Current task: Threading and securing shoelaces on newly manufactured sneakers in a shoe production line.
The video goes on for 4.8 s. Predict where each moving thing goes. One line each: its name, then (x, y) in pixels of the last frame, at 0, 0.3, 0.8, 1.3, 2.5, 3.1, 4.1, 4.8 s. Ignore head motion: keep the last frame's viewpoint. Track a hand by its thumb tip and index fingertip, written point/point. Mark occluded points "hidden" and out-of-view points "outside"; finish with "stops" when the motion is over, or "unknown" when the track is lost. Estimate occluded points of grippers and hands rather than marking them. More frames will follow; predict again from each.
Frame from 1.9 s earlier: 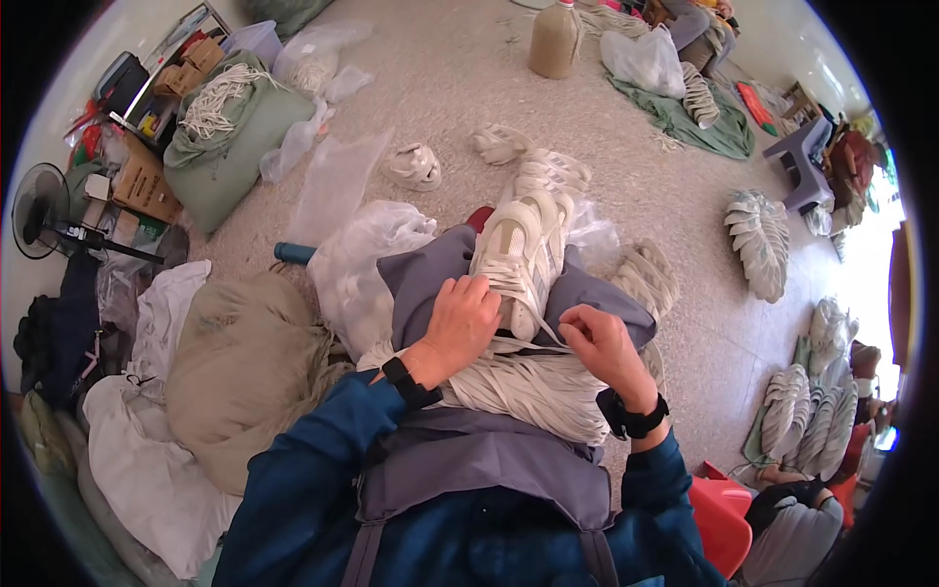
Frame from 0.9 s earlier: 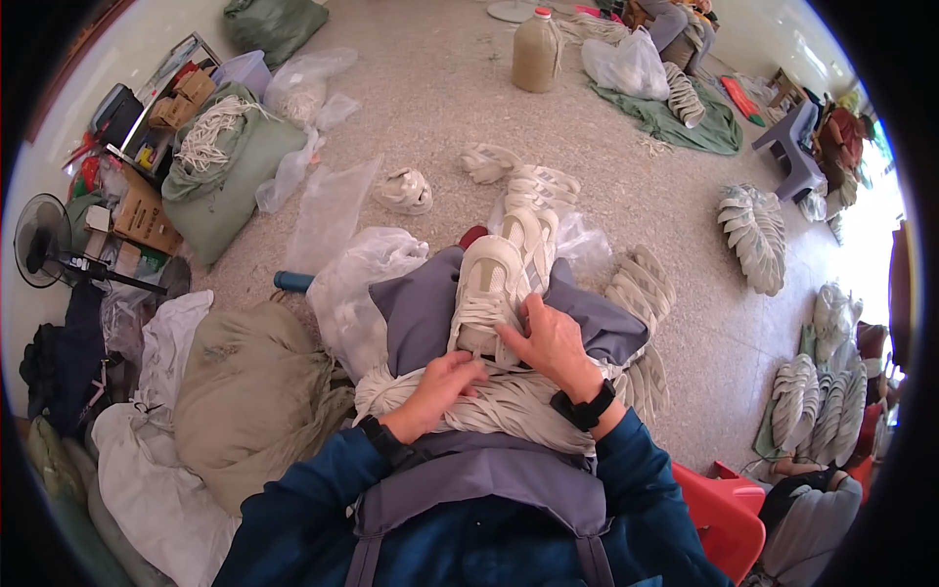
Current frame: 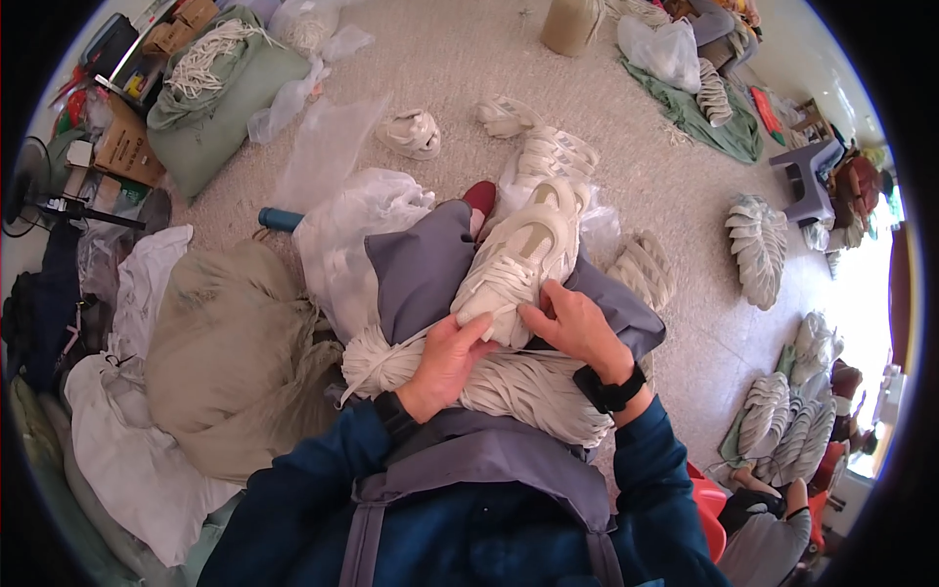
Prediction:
flat white shoelace: (503, 289) (504, 290) (530, 320) (429, 279) (535, 312) (492, 281) (492, 288) (483, 278)
left hand: (484, 311)/(495, 304) (485, 287)/(507, 279) (496, 296)/(514, 289) (485, 276)/(515, 278) (495, 294)/(508, 285) (488, 287)/(518, 278) (502, 299)/(510, 282) (502, 307)/(512, 287)
right hand: (524, 308)/(549, 304) (524, 316)/(546, 314) (555, 335)/(557, 326) (465, 286)/(435, 276) (629, 344)/(628, 345) (527, 286)/(527, 294) (545, 324)/(551, 326) (519, 284)/(520, 277)

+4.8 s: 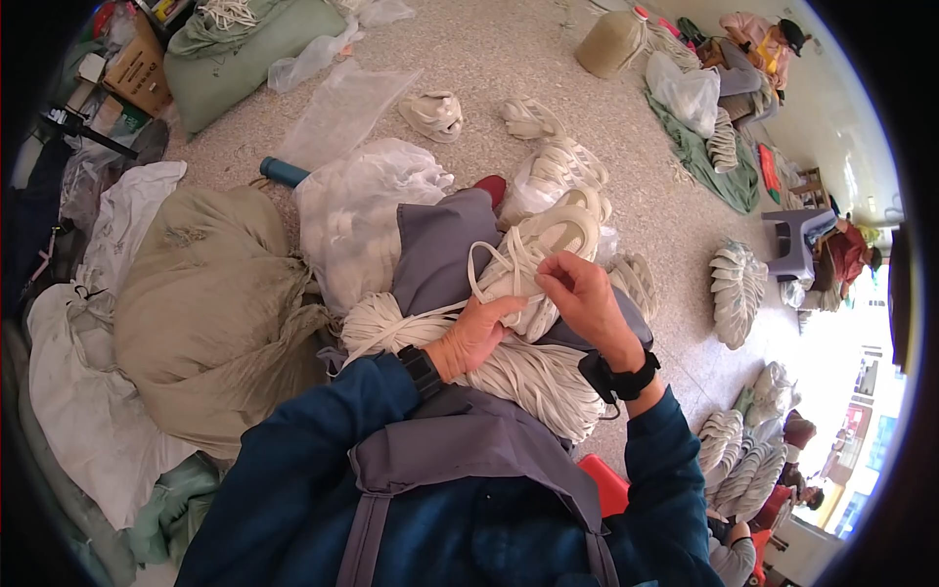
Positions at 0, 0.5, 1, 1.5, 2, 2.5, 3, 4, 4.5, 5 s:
flat white shoelace: (515, 266) (512, 264) (503, 267) (497, 268) (494, 264) (497, 266) (499, 269) (534, 292) stops
left hand: (520, 297)/(530, 280) (514, 288)/(522, 278) (514, 293)/(525, 282) (508, 288)/(521, 279) (508, 289)/(519, 281) (521, 296)/(528, 280) (512, 289)/(527, 291) (489, 264)/(525, 272) (501, 314)/(504, 316) (508, 273)/(521, 267)
right hand: (544, 278)/(546, 272) (535, 276)/(535, 268) (531, 283)/(533, 276) (531, 285)/(527, 279) (532, 289)/(528, 283) (535, 307)/(547, 304) (531, 301)/(543, 303) (572, 313)/(573, 313) (560, 318)/(564, 320) (553, 322)/(558, 325)

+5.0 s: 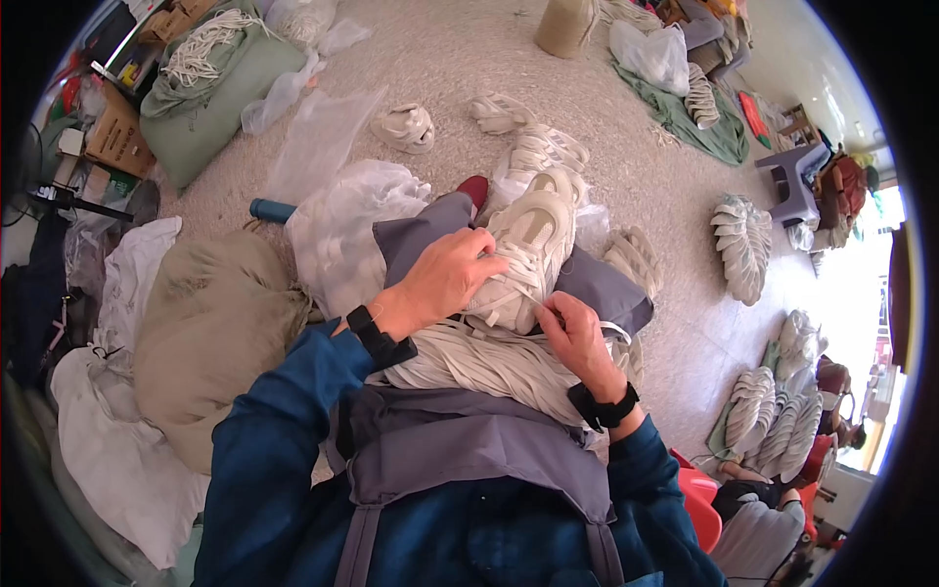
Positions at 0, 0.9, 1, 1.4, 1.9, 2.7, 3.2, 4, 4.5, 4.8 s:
flat white shoelace: (519, 286) (521, 294) (525, 295) (541, 308) (525, 298) (514, 274) (513, 272) (514, 282) (577, 308) (588, 304)
left hand: (485, 269)/(496, 261) (499, 278)/(494, 275) (499, 280)/(494, 275) (488, 270)/(485, 260) (469, 309)/(469, 293) (502, 306)/(508, 295) (507, 303)/(508, 295) (534, 337)/(548, 330) (477, 320)/(485, 319) (466, 302)/(480, 309)
right hand: (541, 310)/(547, 313) (538, 323)/(540, 331) (545, 327)/(544, 340) (582, 334)/(573, 354) (552, 328)/(544, 335) (491, 393)/(487, 393) (492, 389)/(494, 388) (533, 318)/(527, 303) (681, 323)/(679, 318) (765, 350)/(766, 332)

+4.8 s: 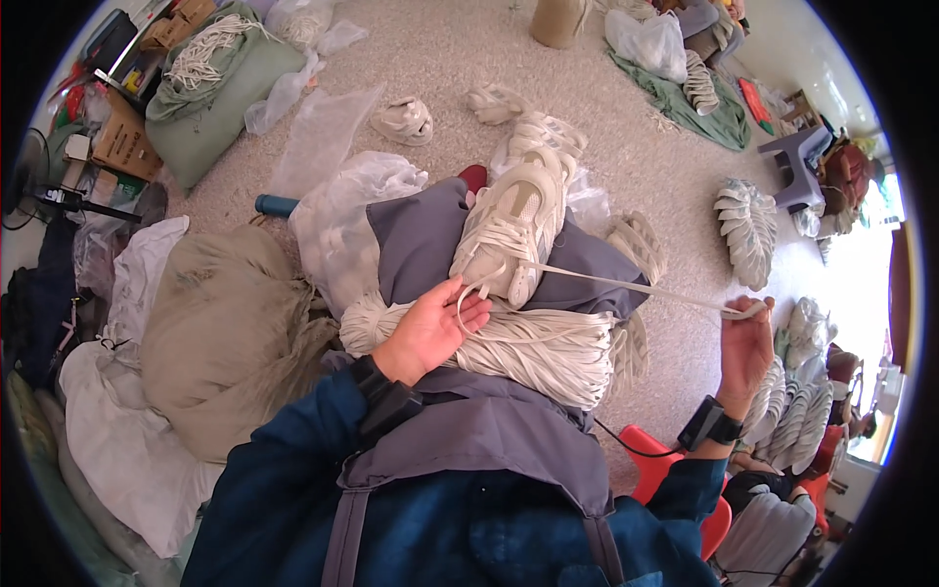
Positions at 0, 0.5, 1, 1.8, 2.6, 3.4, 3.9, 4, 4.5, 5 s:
cream sneaker upper: (512, 238) (506, 235) (491, 217) (487, 221) (487, 227) (481, 230) (470, 237) (469, 238) (506, 236) (510, 237)
flat white shoelace: (580, 276) (546, 278) (512, 259) (506, 263) (497, 261) (488, 251) (461, 230) (462, 239) (420, 223) (446, 238)
left hand: (459, 279)/(473, 286) (478, 273)/(487, 274) (510, 281)/(517, 266) (482, 260)/(504, 257) (487, 268)/(505, 261) (503, 283)/(507, 263) (484, 292)/(492, 293) (479, 278)/(481, 281) (287, 191)/(302, 188) (351, 211)/(334, 179)
right hand: (768, 321)/(768, 302) (755, 326)/(752, 315) (526, 271)/(524, 272) (524, 270)/(527, 266) (515, 260)/(519, 256) (502, 258)/(503, 253) (447, 171)/(451, 169) (446, 194)/(448, 192) (515, 287)/(519, 235) (527, 284)/(537, 250)

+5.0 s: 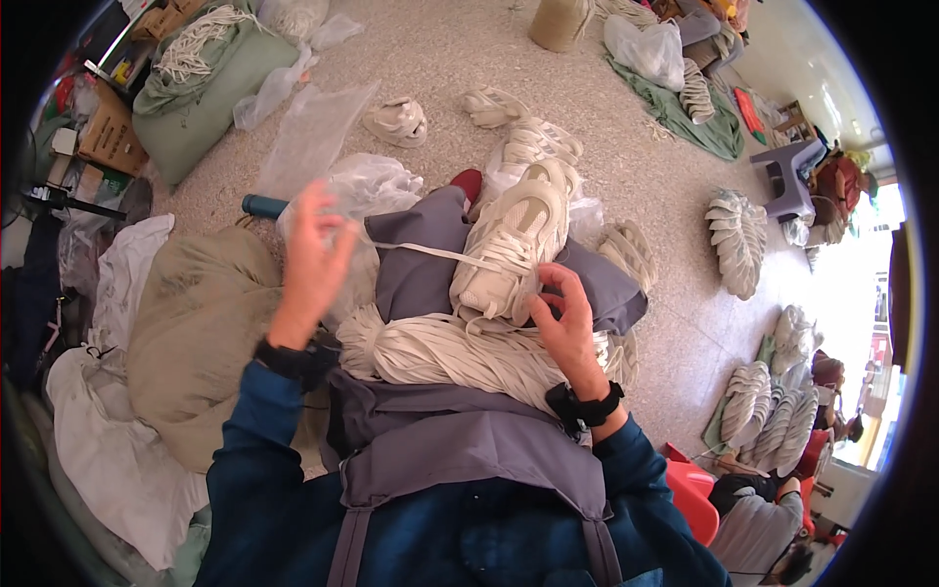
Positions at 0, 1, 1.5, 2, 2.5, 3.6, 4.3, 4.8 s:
flat white shoelace: (445, 255) (497, 265) (499, 271) (498, 287) (493, 267) (507, 284) (529, 300) (578, 295)
left hand: (346, 226)/(328, 190) (479, 270)/(472, 262) (483, 268)/(473, 260) (485, 268)/(471, 260) (482, 265)/(470, 257) (464, 277)/(454, 276) (491, 304)/(492, 295) (512, 303)/(505, 294)
right hand: (526, 302)/(536, 269) (524, 307)/(532, 303) (487, 354)/(484, 333) (501, 359)/(499, 353) (509, 310)/(503, 290) (549, 316)/(542, 314) (621, 351)/(624, 350) (776, 363)/(762, 382)

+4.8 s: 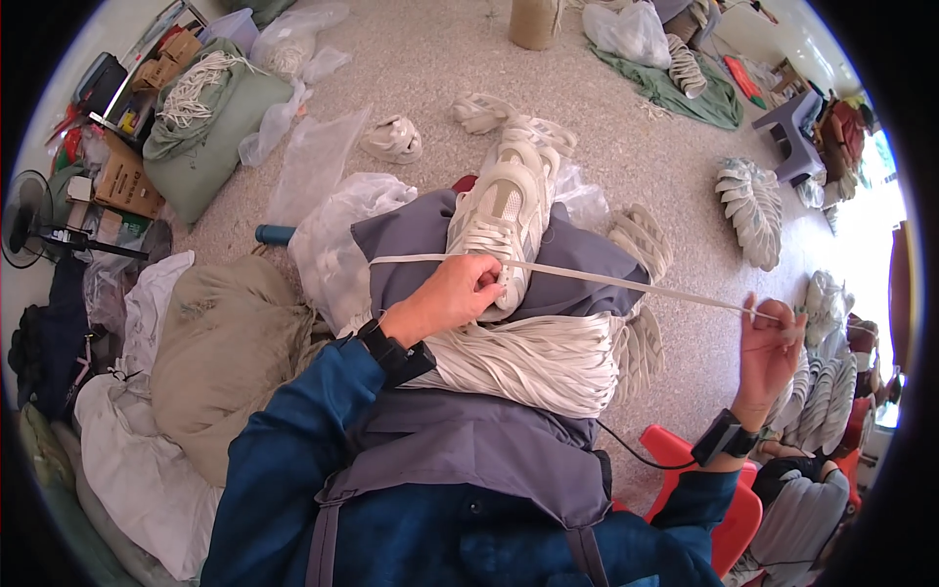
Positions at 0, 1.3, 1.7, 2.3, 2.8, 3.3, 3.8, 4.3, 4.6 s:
flat white shoelace: (572, 274) (514, 247) (510, 246) (507, 246) (507, 246) (431, 247) (486, 242) (496, 246) (442, 255)
left hand: (501, 290)/(496, 282) (494, 271)/(506, 258) (496, 270)/(508, 257) (497, 272)/(509, 259) (499, 271)/(511, 259) (333, 249)/(337, 250) (468, 274)/(470, 256) (470, 251)/(472, 249) (384, 280)/(381, 279)
right hand: (800, 316)/(788, 340) (530, 260)/(533, 255) (525, 259)/(527, 255) (524, 257)/(528, 255) (519, 266)/(524, 258) (509, 281)/(520, 252) (529, 261)/(528, 252) (503, 287)/(517, 281) (503, 281)/(518, 269)

